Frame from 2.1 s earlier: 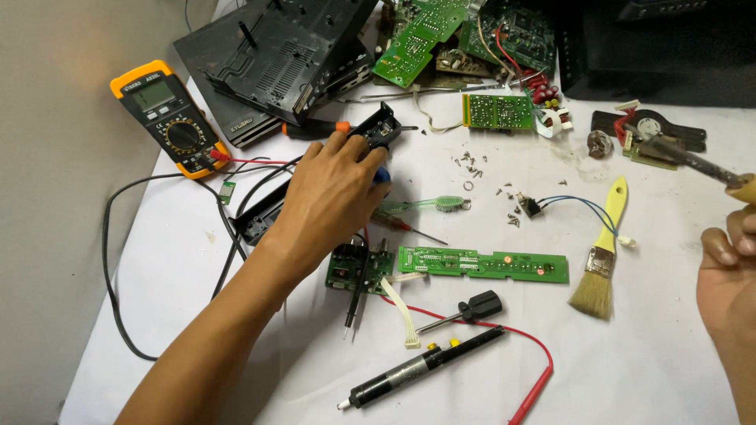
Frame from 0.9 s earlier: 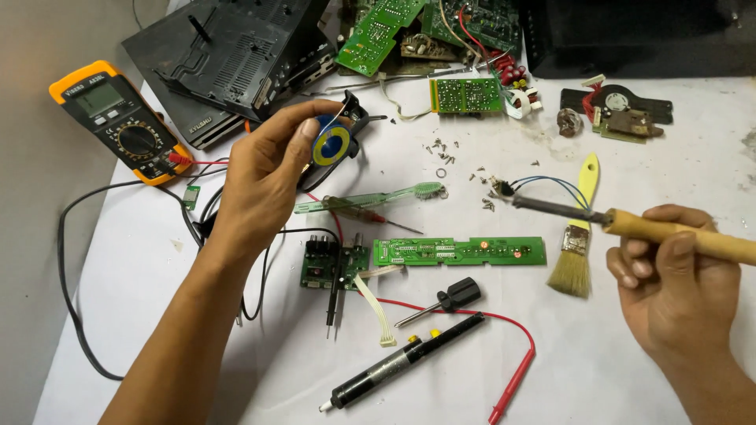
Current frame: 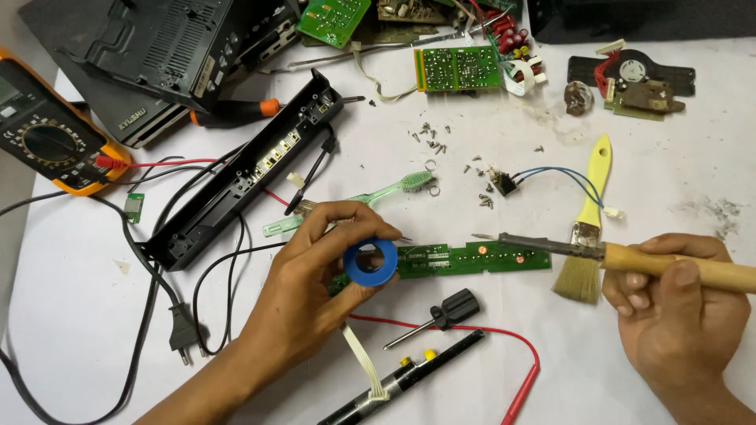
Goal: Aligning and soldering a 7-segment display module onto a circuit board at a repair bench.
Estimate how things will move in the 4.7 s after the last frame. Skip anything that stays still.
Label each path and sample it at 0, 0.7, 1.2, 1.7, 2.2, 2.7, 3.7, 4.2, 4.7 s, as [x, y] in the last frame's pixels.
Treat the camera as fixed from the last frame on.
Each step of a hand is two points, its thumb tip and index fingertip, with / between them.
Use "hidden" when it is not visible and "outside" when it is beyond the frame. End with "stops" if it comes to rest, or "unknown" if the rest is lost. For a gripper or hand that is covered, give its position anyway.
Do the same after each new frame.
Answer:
wooden-handled soldering iron: [628, 259] [600, 283] [583, 260] [579, 281] [573, 280] [571, 278] [592, 277] [640, 255] [694, 231]
left hand: [387, 273]/[396, 235] [366, 276]/[368, 243] [371, 270]/[370, 230] [376, 270]/[375, 231] [377, 267]/[375, 230] [377, 267]/[375, 230] [375, 266]/[376, 230] [377, 265]/[373, 228] [372, 269]/[368, 232]
right hand: [681, 262]/[652, 255] [638, 279]/[632, 282] [622, 272]/[612, 257] [600, 279]/[600, 271] [588, 280]/[596, 271] [585, 277]/[594, 268] [622, 276]/[628, 267] unknown

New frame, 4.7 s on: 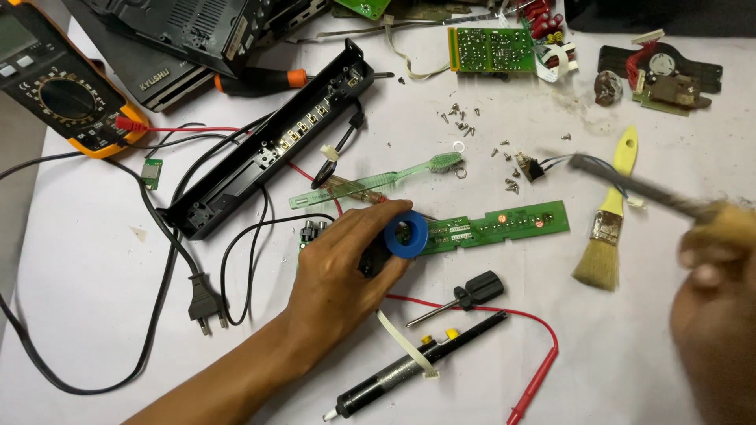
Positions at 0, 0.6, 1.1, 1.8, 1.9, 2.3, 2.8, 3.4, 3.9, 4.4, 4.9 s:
wooden-handled soldering iron: [723, 221] [604, 268] [589, 270] [586, 270] [586, 270] [587, 272] [606, 269] outside [737, 134] [743, 135] outside
right hand: [703, 293]/[698, 274] [618, 264]/[626, 263] [597, 264]/[614, 263] [595, 265]/[611, 265] [594, 267]/[611, 265] [594, 268]/[611, 265] [630, 258]/[646, 260] outside [736, 128]/outside [742, 128]/outside outside

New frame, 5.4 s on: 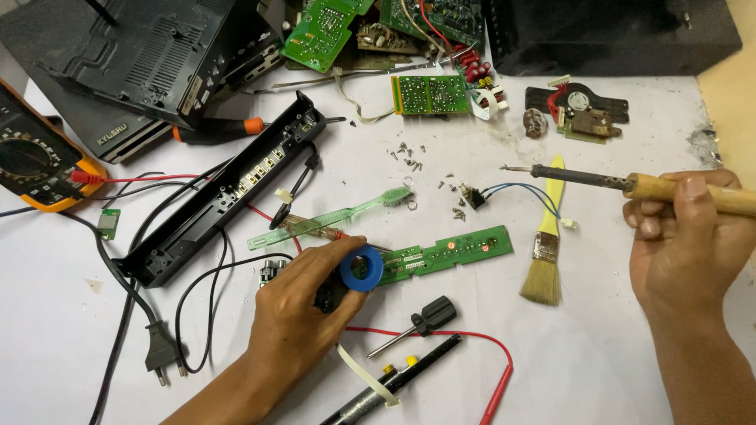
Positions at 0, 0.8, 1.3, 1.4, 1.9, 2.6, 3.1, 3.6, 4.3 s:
wooden-handled soldering iron: [652, 189] [557, 277] [535, 282] stops
right hand: [688, 176]/[678, 194] [580, 271]/[578, 268] [546, 279]/[557, 272] [545, 279]/[556, 271] [538, 279]/[551, 271] stops

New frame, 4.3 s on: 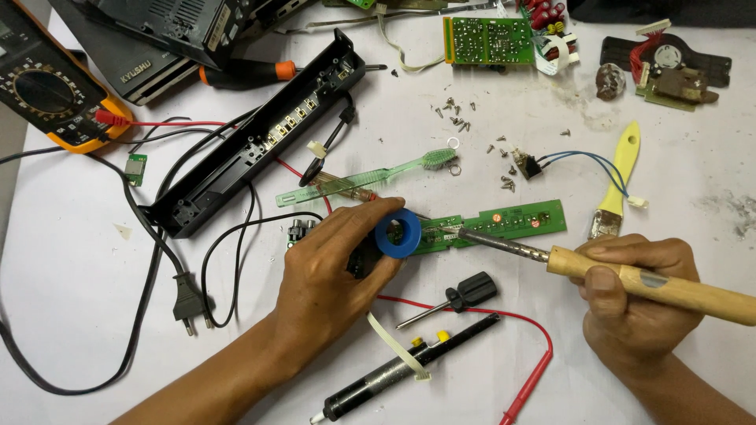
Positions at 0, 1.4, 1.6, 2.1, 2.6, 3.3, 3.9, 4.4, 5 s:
wooden-handled soldering iron: [582, 268] [586, 266] [584, 266] [582, 266] [583, 266] [601, 267] [637, 251] [632, 249] [639, 242]
blue solder wire spool: [398, 233] [399, 233] [399, 233] [398, 232] [399, 233] [399, 239] [375, 236] stops
left hand: [396, 244]/[398, 205] [393, 244]/[397, 206] [394, 244]/[397, 206] [396, 243]/[397, 205] [395, 244]/[398, 205] [393, 249]/[397, 211] [374, 247]/[372, 203] [373, 244]/[372, 201] [388, 250]/[380, 205]
right hand: [595, 268]/[612, 260] [600, 264]/[616, 254] [599, 265]/[615, 257] [598, 266]/[612, 258] [597, 265]/[611, 257] [629, 266]/[639, 259] [674, 244]/[663, 250] [665, 244]/[657, 252] [680, 236]/[671, 234]

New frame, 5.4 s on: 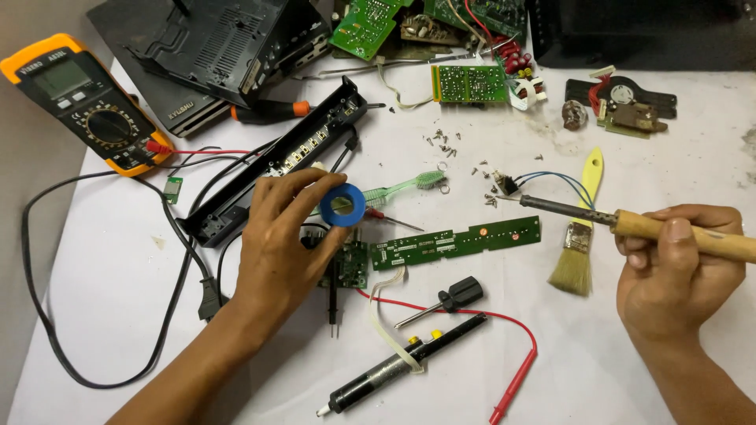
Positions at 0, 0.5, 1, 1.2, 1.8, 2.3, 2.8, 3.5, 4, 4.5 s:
wooden-handled soldering iron: [638, 227] [692, 211] outside [753, 194] [724, 195] [701, 200] [675, 208] [678, 205] [684, 199] [682, 198]
blue solder wire spool: [343, 205] [371, 219] [397, 234] [386, 234] stops
green toothbrush: [376, 194] [376, 194] [376, 194] [376, 194] [376, 194] [376, 183] [426, 145] [490, 175] [471, 179] [470, 159]
left hand: [349, 218]/[342, 179] [404, 229]/[385, 184] [404, 242]/[403, 239] [305, 232]/[312, 210] [344, 207]/[362, 206] [350, 203]/[329, 202] [387, 183]/[401, 136] [380, 235]/[464, 168] [380, 230]/[457, 172] [405, 205]/[459, 156]
right hand: [674, 218]/[666, 224] [744, 204]/[727, 217] outside outside outside/[755, 203] outside/[748, 207] [710, 208]/[718, 217] [715, 202]/[716, 214] [728, 192]/[722, 222] [719, 190]/[713, 220]

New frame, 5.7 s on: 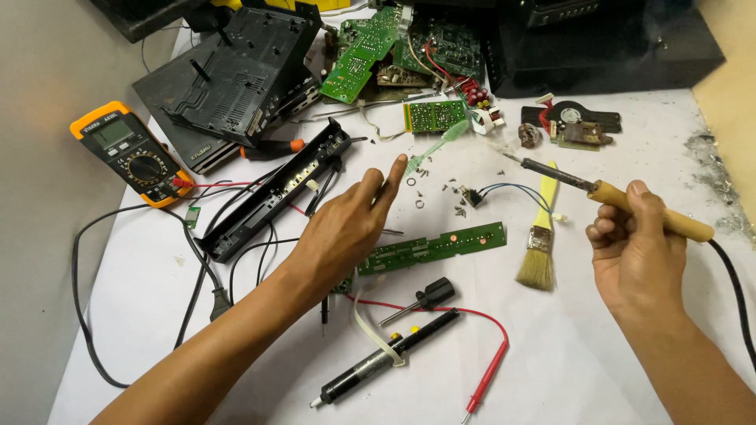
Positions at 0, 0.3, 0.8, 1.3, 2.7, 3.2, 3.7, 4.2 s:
wooden-handled soldering iron: [605, 192] [573, 185] [561, 190] [566, 195] [563, 194] [557, 200] [574, 189] [494, 239]
blue solder wire spool: [356, 233] [356, 233] [356, 233] [356, 233] [356, 233] [352, 224] [354, 218] [410, 294]
green toothbrush: [417, 161] [391, 152] [390, 154] [399, 163] [321, 198] [326, 180] stops
left hand: [359, 207]/[400, 159] [368, 183]/[381, 158] [362, 188]/[378, 156] [369, 203]/[383, 165] [312, 208]/[310, 186] [335, 242]/[370, 219] [352, 221]/[367, 204] [410, 284]/[435, 283]
right hand: [633, 182]/[633, 208] [593, 195]/[594, 186] [576, 219]/[583, 193] [573, 221]/[581, 197] [581, 213]/[584, 191] [577, 215]/[575, 194] [589, 211]/[595, 198] [474, 294]/[497, 278]

